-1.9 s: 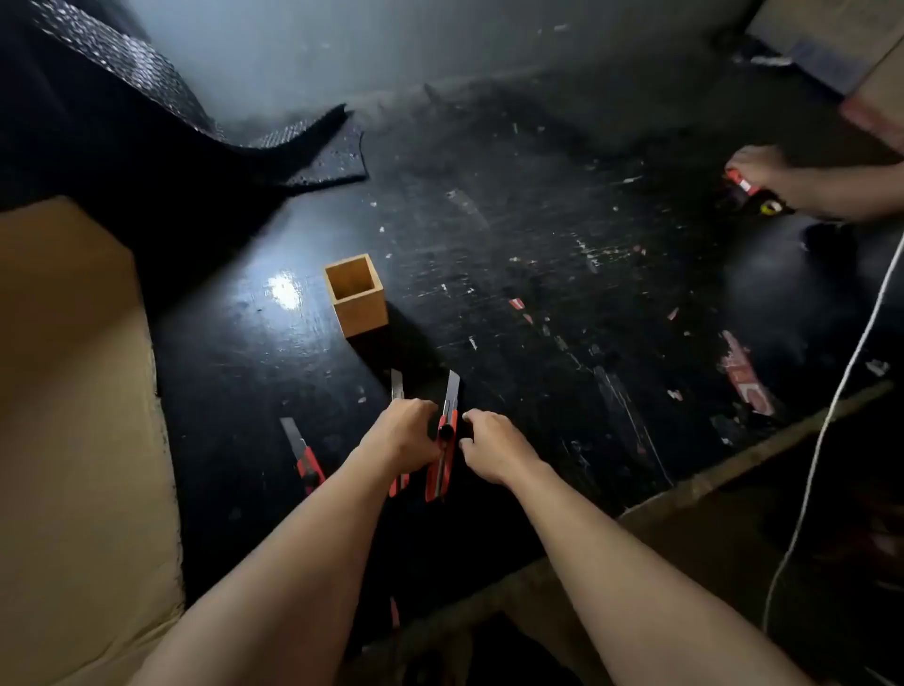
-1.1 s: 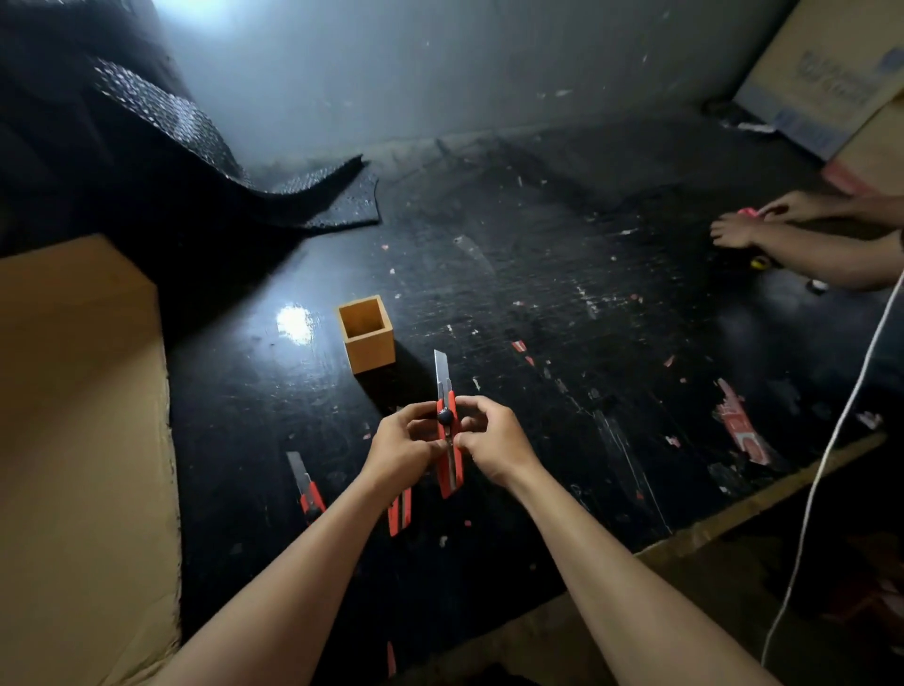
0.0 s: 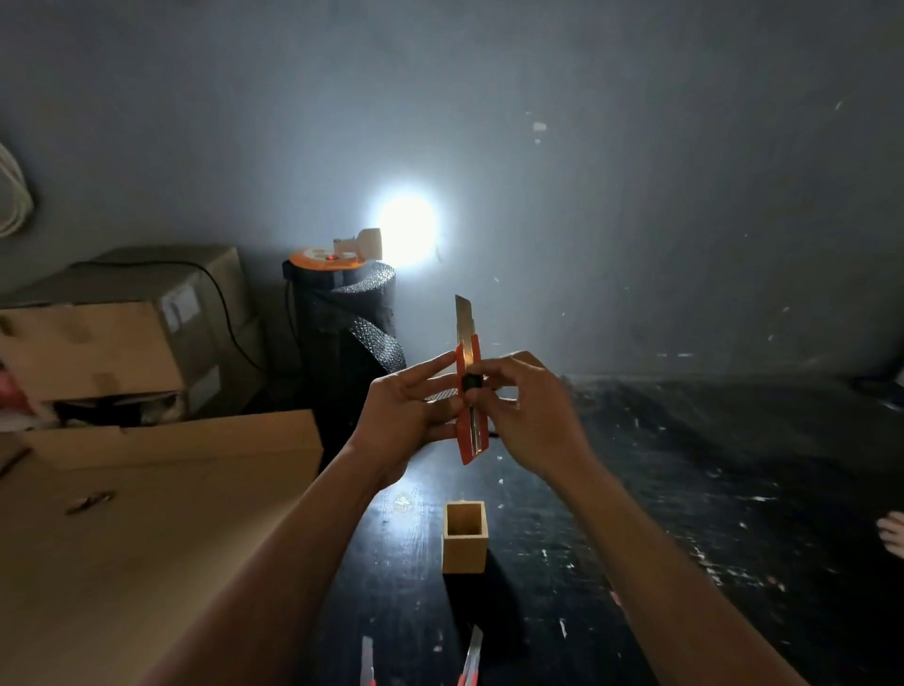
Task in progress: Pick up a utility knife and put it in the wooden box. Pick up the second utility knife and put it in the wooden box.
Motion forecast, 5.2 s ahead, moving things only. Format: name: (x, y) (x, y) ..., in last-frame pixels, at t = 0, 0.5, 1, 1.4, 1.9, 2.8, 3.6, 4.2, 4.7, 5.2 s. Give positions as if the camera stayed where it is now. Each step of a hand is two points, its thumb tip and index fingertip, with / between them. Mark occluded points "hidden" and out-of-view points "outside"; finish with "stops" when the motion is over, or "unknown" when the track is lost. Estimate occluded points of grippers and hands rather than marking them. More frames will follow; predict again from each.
red utility knife: (470, 389) (474, 373) (479, 372) (478, 374) (468, 396) (468, 470) (457, 505) stops
red utility knife: (470, 665) (470, 665) (470, 665) (470, 665) (470, 665) (470, 665) (470, 665) (470, 665) (462, 628) (477, 559)
left hand: (457, 401)/(461, 358) (466, 386)/(466, 339) (467, 382)/(468, 338) (464, 386)/(466, 341) (454, 410)/(460, 368) (469, 533)/(438, 493) (466, 542)/(446, 510) (442, 674)/(449, 649) outside (456, 610)/(465, 570)
right hand: (474, 384)/(466, 372) (474, 412)/(466, 401) (474, 408)/(483, 384) (476, 413)/(472, 391) (479, 407)/(477, 378) (478, 466)/(471, 434) (472, 492)/(469, 489) (480, 652)/(476, 639) outside (472, 604)/(473, 577)

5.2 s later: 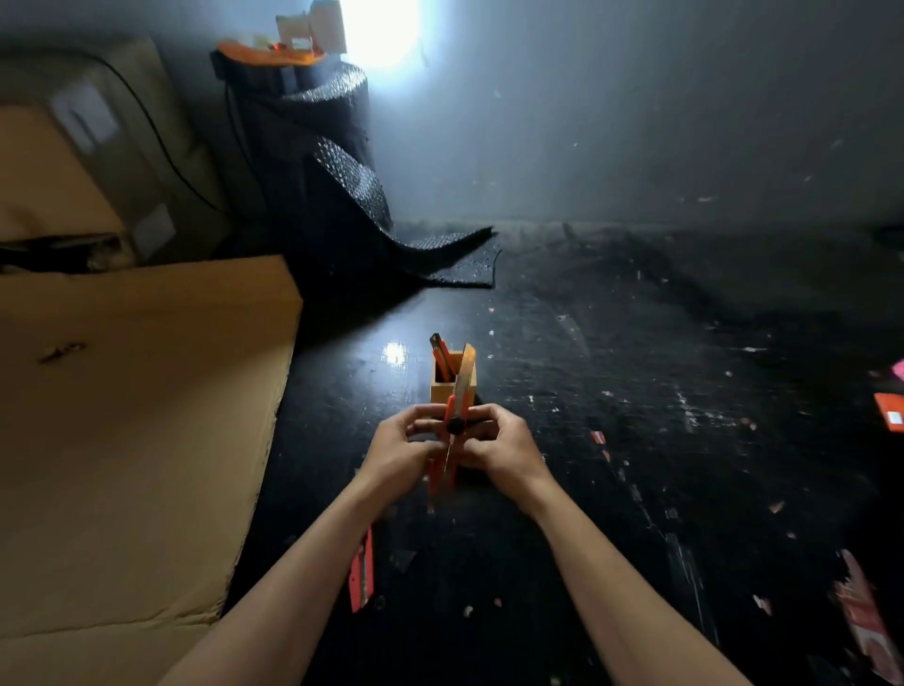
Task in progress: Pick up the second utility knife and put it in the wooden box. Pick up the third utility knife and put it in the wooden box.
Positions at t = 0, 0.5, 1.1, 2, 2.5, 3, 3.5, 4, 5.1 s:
red utility knife: (453, 427) (466, 284) (471, 241) (466, 208) (466, 212) (468, 271) (461, 317) (461, 337) (459, 361)
red utility knife: (362, 569) (362, 569) (362, 569) (362, 569) (362, 569) (362, 569) (362, 569) hidden (335, 481)
left hand: (441, 452)/(450, 417) (450, 332)/(464, 270) (455, 279)/(464, 212) (456, 245)/(464, 175) (453, 249)/(461, 183) (455, 309)/(462, 260) (434, 369)/(423, 346) (460, 377)/(426, 350) (363, 488)/(364, 467)
right hand: (457, 447)/(459, 423) (465, 292)/(478, 258) (471, 266)/(467, 251) (467, 271)/(465, 243) (475, 260)/(467, 237) (472, 248)/(478, 214) (465, 307)/(468, 296) (465, 328)/(468, 323) (425, 451)/(421, 445)

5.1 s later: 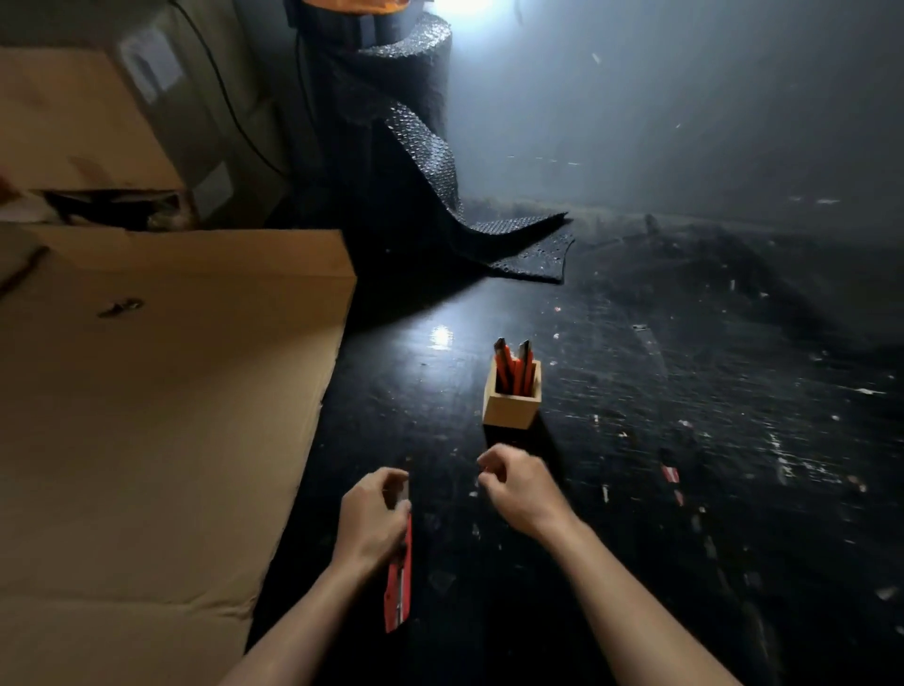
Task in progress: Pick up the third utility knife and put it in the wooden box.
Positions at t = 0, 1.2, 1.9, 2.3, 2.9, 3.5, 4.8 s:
red utility knife: (400, 563) (408, 528) (622, 425) (665, 330) (723, 208) (775, 219) (568, 317)
left hand: (409, 505)/(411, 480) (421, 509)/(427, 474) (525, 399)/(563, 349) (560, 329)/(578, 269) (572, 257)/(604, 192) (593, 258)/(632, 190) (479, 383)/(481, 361)
right hand: (480, 474)/(476, 465) (446, 507)/(448, 484) (571, 333)/(563, 322) (604, 310)/(586, 297) (589, 305)/(601, 278) (618, 295)/(615, 271) (561, 313)/(566, 295)

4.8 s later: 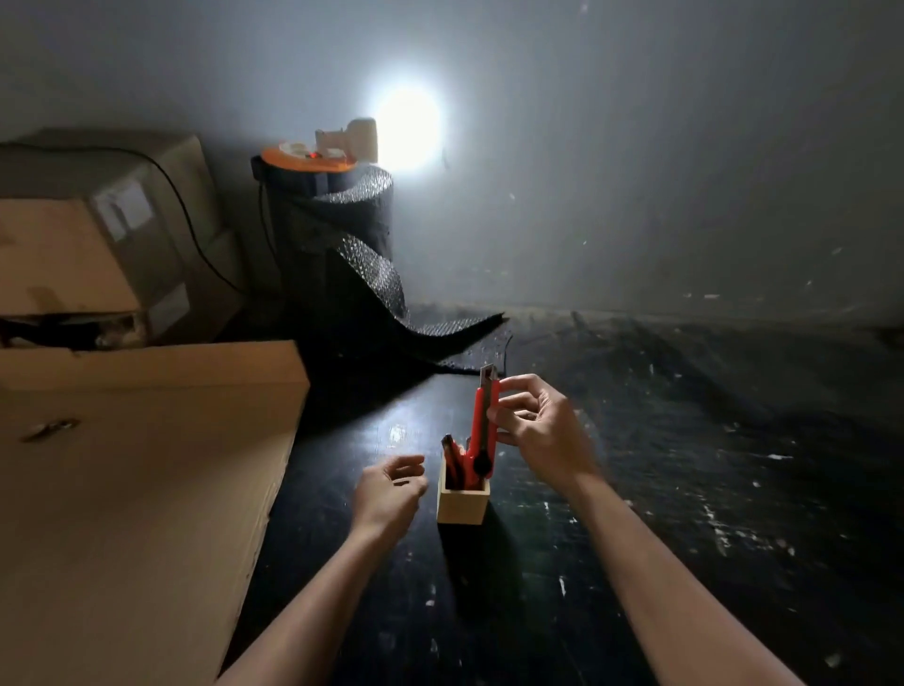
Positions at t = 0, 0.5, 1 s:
red utility knife: (484, 421) (471, 448) (464, 466)
left hand: (426, 481)/(427, 459) (478, 506)/(458, 464) (467, 497)/(457, 462)
right hand: (491, 411)/(494, 395) (474, 438)/(480, 431) (475, 460)/(471, 453)

